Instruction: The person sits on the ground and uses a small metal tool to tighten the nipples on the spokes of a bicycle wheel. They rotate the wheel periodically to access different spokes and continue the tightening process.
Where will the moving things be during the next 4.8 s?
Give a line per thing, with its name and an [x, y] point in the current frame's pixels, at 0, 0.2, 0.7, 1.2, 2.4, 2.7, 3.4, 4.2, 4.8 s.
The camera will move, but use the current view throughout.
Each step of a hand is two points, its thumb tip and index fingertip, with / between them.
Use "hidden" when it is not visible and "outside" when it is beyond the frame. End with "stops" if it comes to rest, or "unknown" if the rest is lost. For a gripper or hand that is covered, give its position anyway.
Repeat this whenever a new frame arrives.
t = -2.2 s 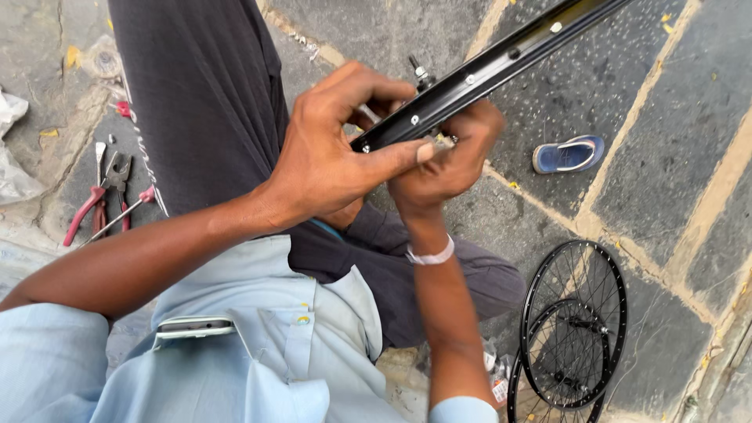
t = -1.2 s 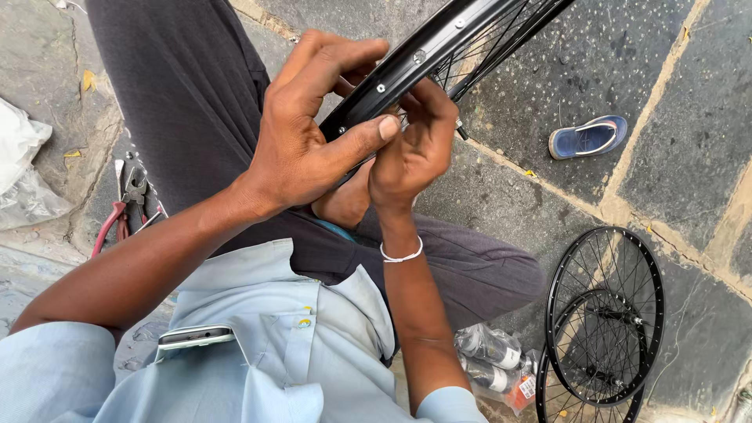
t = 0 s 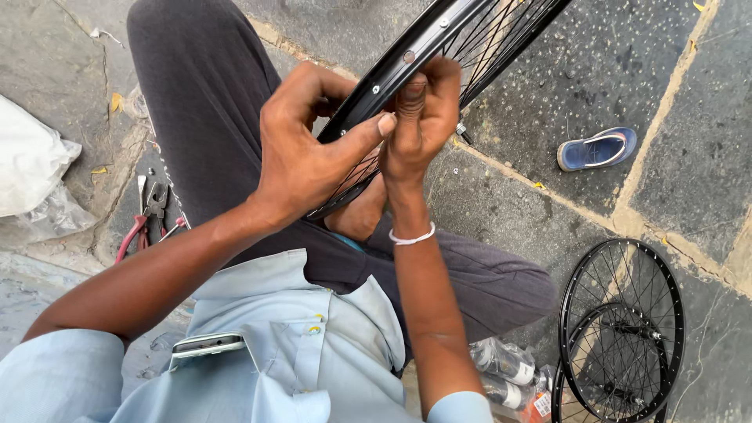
black spoked bicycle wheel: [435, 76] [428, 85] [435, 75] [446, 78] [420, 84] [415, 80] [424, 83] [428, 73] [425, 82]
small metal spoke wrench: hidden hidden hidden hidden [386, 147] [405, 127] [412, 138] [405, 116] hidden
left hand: [386, 119]/[358, 106] [383, 122]/[360, 114] [386, 122]/[371, 93] [393, 133]/[377, 113] [374, 144]/[373, 82] [378, 153]/[374, 89] [385, 161]/[381, 142] [377, 141]/[369, 86] [374, 136]/[358, 97]
right hand: [416, 86]/[399, 80] [379, 115]/[415, 80] [396, 116]/[424, 74] [416, 94]/[419, 93] [373, 135]/[411, 107] [391, 139]/[408, 100] [397, 151]/[414, 111] [395, 121]/[414, 98] [398, 105]/[382, 94]

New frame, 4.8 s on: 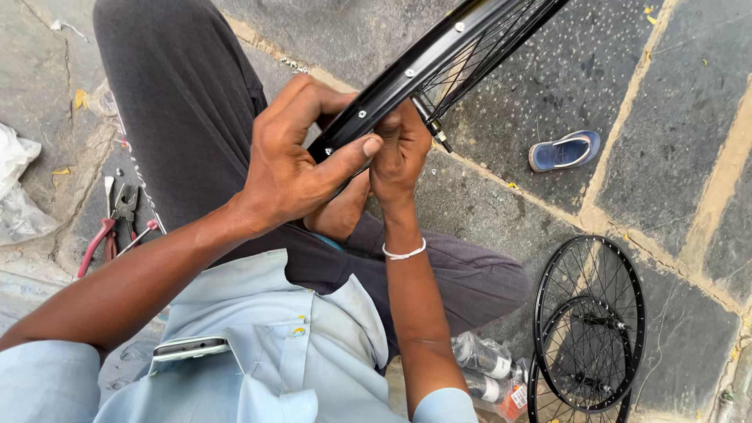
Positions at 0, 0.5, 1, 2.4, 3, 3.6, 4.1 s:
black spoked bicycle wheel: [423, 94] [424, 78] [439, 96] [424, 88] [427, 96] [416, 94] [418, 99]
left hand: [374, 144]/[358, 106] [373, 151]/[336, 138] [366, 157]/[348, 149] [373, 147]/[357, 118] [379, 146]/[366, 103] [370, 152]/[360, 83] [373, 144]/[366, 96]
right hand: [394, 114]/[377, 103] [386, 119]/[372, 115] [343, 138]/[361, 112] [392, 107]/[378, 97] [370, 133]/[379, 102] [377, 139]/[411, 105] [365, 134]/[411, 112]

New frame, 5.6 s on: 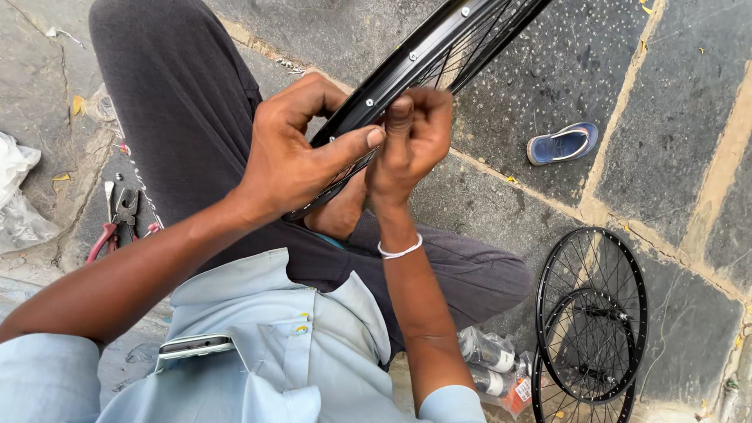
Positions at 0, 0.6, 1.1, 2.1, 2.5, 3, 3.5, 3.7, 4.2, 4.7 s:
black spoked bicycle wheel: [421, 80] [426, 92] [416, 89] [420, 88] [425, 90] [423, 91] [406, 88] [425, 90] [403, 87] [404, 91]
small metal spoke wrench: hidden [395, 135] hidden hidden hidden hidden [408, 105] [391, 121] [380, 130] [381, 129]
left hand: [376, 135]/[354, 121] [384, 158]/[373, 140] [375, 138]/[342, 106] [371, 131]/[361, 64] [370, 125]/[358, 83] [370, 140]/[352, 124] [391, 85]/[378, 53] [383, 137]/[370, 90] [369, 142]/[364, 94] [376, 142]/[345, 126]
right hand: [405, 101]/[405, 99] [372, 148]/[411, 112] [391, 94]/[366, 104] [386, 108]/[392, 86] [384, 109]/[387, 73] [374, 138]/[399, 92] [396, 122]/[418, 108] [376, 128]/[398, 110] [360, 129]/[388, 96] [363, 143]/[400, 115]

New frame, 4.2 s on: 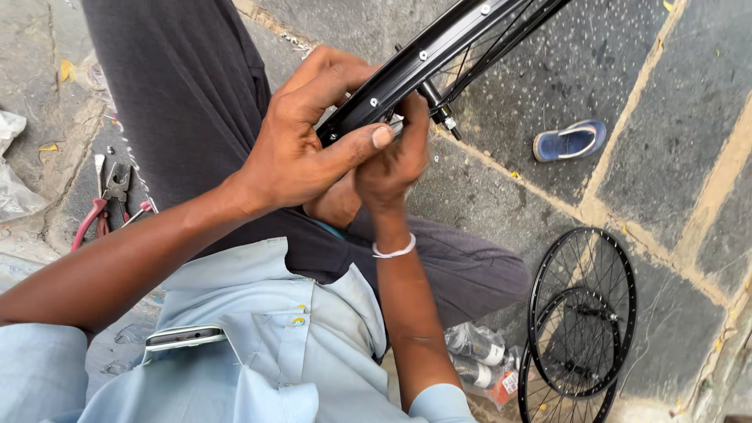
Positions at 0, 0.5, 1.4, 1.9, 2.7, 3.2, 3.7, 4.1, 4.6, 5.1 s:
black spoked bicycle wheel: [427, 82] [426, 86] [425, 85] [449, 102] [453, 108] [455, 111] [437, 86] [436, 79] [438, 98] [448, 95]
left hand: [386, 139]/[384, 87] [393, 139]/[360, 119] [393, 141]/[371, 118] [389, 149]/[375, 132] [366, 136]/[344, 136] [421, 102]/[412, 52] [385, 134]/[367, 66] [383, 131]/[367, 83] [378, 129]/[338, 112] [388, 139]/[362, 85]
right hand: [374, 123]/[404, 87] [378, 138]/[418, 110] [374, 129]/[404, 98] [404, 113]/[391, 105] [366, 141]/[386, 107] [391, 127]/[401, 105] [373, 140]/[391, 112] [394, 98]/[378, 85] [361, 119]/[402, 80] [364, 124]/[364, 84]

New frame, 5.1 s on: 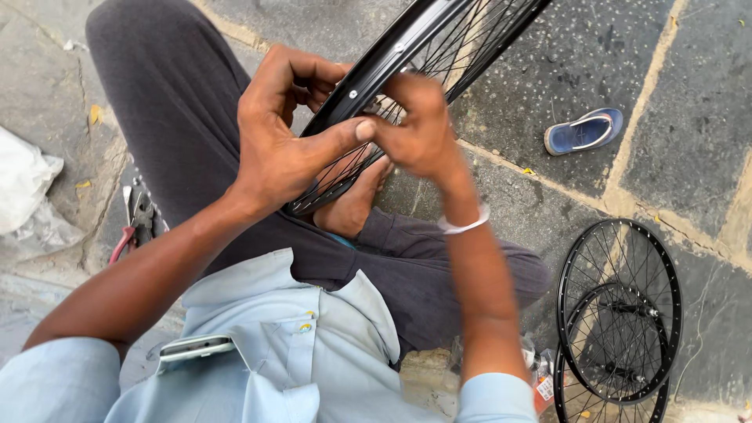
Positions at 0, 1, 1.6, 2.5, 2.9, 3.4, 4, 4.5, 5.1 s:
black spoked bicycle wheel: [417, 82] [437, 91] [432, 94] [443, 98] [441, 102] [431, 98] [433, 97] [430, 89] [426, 94]
small metal spoke wrench: hidden hidden hidden [356, 107] [359, 104] [362, 99] [351, 96] [371, 84] [370, 91]
left hand: [365, 130]/[337, 84] [379, 143]/[365, 97] [369, 130]/[347, 126] [359, 126]/[337, 54] [335, 88]/[323, 99] [377, 44]/[346, 73] [377, 33]/[369, 51] [332, 70]/[304, 100] [347, 78]/[330, 107]
right hand: [351, 124]/[350, 87] [357, 109]/[374, 88] [373, 109]/[363, 92] [360, 114]/[365, 85] [345, 86]/[330, 74] [357, 102]/[350, 86] [337, 113]/[349, 84] [358, 102]/[386, 72] [369, 99]/[375, 73]

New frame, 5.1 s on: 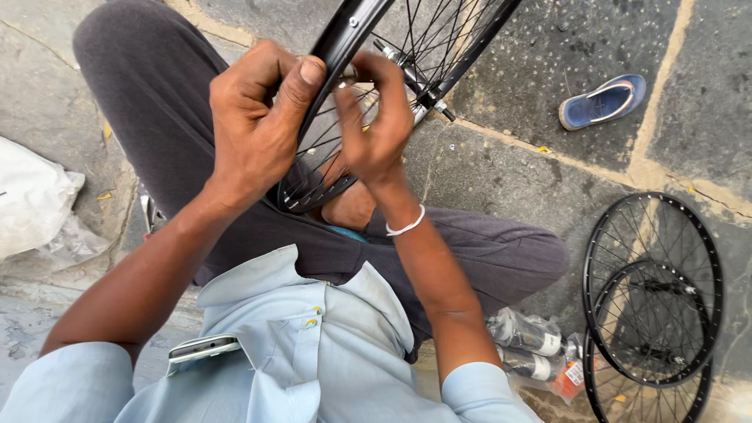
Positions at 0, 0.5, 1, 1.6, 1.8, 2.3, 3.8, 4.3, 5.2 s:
black spoked bicycle wheel: [402, 75] [407, 75] [400, 77] [404, 72] [400, 77] [406, 76] [395, 71] [372, 72] [386, 63]
small metal spoke wrench: [345, 79] [343, 89] [329, 91] [343, 84] [343, 82] [342, 79] [357, 90] [332, 93] [338, 95]
left hand: [316, 67]/[307, 99] [319, 69]/[310, 94] [322, 27]/[307, 60] [307, 79]/[306, 40] [322, 63]/[322, 52] [324, 69]/[310, 88] [308, 84]/[288, 109] [303, 71]/[302, 85] [300, 71]/[294, 102]
right hand: [344, 87]/[350, 61] [333, 100]/[353, 61] [335, 99]/[341, 77] [333, 92]/[352, 62] [347, 82]/[343, 60] [365, 72]/[345, 55] [343, 108]/[370, 89] [326, 97]/[325, 79] [358, 72]/[360, 73]

